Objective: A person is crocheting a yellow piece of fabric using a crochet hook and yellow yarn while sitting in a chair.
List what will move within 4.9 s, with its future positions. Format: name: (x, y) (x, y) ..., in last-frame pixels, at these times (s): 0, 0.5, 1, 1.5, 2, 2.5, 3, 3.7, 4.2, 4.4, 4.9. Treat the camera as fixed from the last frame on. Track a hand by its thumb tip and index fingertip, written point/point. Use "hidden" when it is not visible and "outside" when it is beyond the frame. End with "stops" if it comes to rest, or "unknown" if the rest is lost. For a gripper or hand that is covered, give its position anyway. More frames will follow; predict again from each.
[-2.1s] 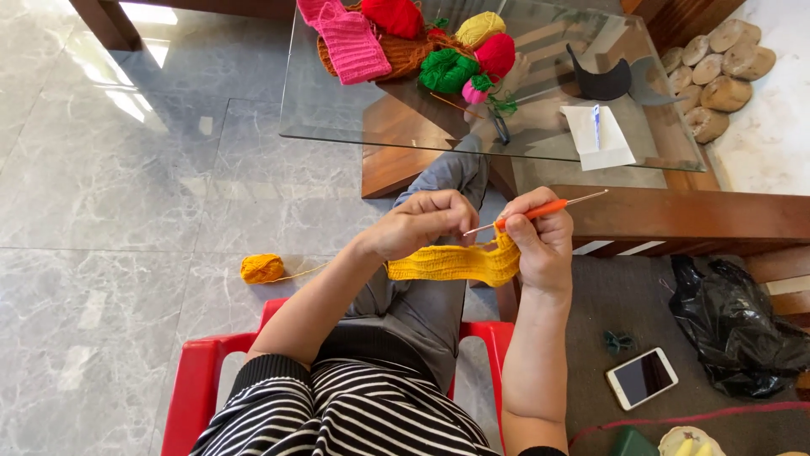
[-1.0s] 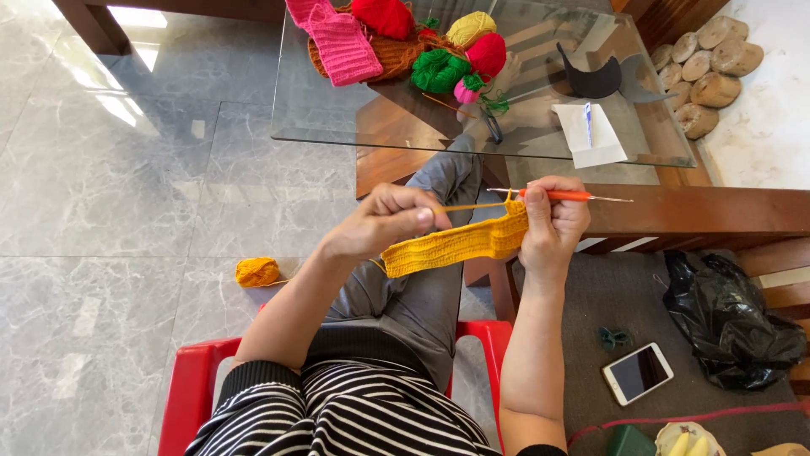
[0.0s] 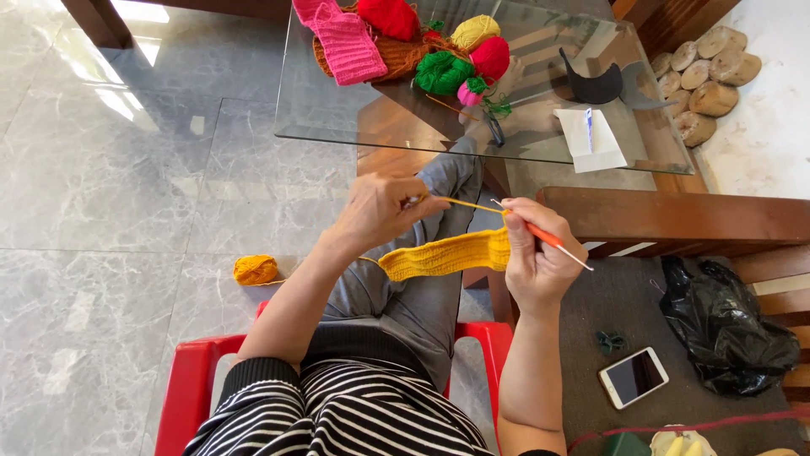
orange-handled crochet hook: (543, 236) (527, 246) (531, 230) (482, 262) (529, 223) (531, 229) (479, 265) (517, 275) (524, 238) (499, 238) (509, 236)
yellow crocheted fabric strip: (448, 255) (451, 243) (454, 248) (432, 252) (419, 240) (416, 241) (384, 241) (426, 258) (432, 263) (433, 261) (434, 255)
left hand: (445, 199)/(416, 207) (491, 258)/(451, 145) (478, 237)/(453, 152) (475, 237)/(442, 155) (462, 247)/(463, 196) (454, 248)/(454, 235) (450, 223)/(444, 212) (450, 241)/(459, 195) (455, 249)/(456, 220) (456, 236)/(452, 201) (459, 234)/(434, 144)
right hand: (510, 212)/(513, 210) (497, 219)/(504, 214) (518, 224)/(512, 217) (462, 233)/(471, 228) (524, 222)/(514, 218) (504, 227)/(499, 227) (450, 238)/(457, 231) (485, 258)/(487, 247) (509, 239)/(502, 236) (479, 234)/(479, 232) (491, 228)/(489, 222)

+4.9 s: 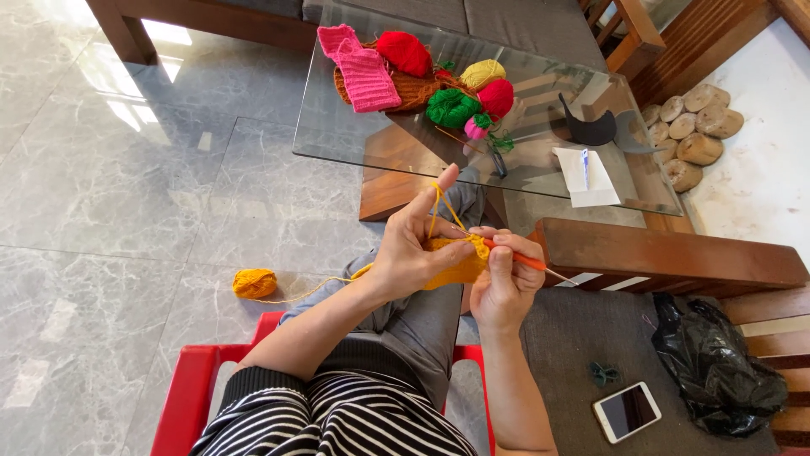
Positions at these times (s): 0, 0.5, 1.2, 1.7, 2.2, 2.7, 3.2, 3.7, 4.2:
orange-handled crochet hook: (516, 256) (504, 283) (503, 296) (540, 289) (531, 286) (512, 276) (516, 282) (522, 282) (546, 285)
yellow crocheted fabric strip: (445, 270) (439, 279) (442, 286) (437, 291) (443, 287) (431, 268) (447, 290) (449, 292) (444, 302)
left hand: (471, 251)/(453, 166) (471, 264)/(446, 161) (478, 276)/(451, 171) (464, 283)/(472, 184) (474, 276)/(467, 175) (475, 264)/(445, 184) (483, 285)/(457, 154) (483, 284)/(464, 176) (467, 291)/(483, 197)
right hand: (500, 247)/(498, 242) (481, 270)/(486, 263) (481, 281)/(483, 272) (513, 284)/(507, 272) (506, 282)/(501, 271) (483, 262)/(485, 254) (497, 280)/(495, 269) (509, 282)/(505, 270) (526, 289)/(515, 275)

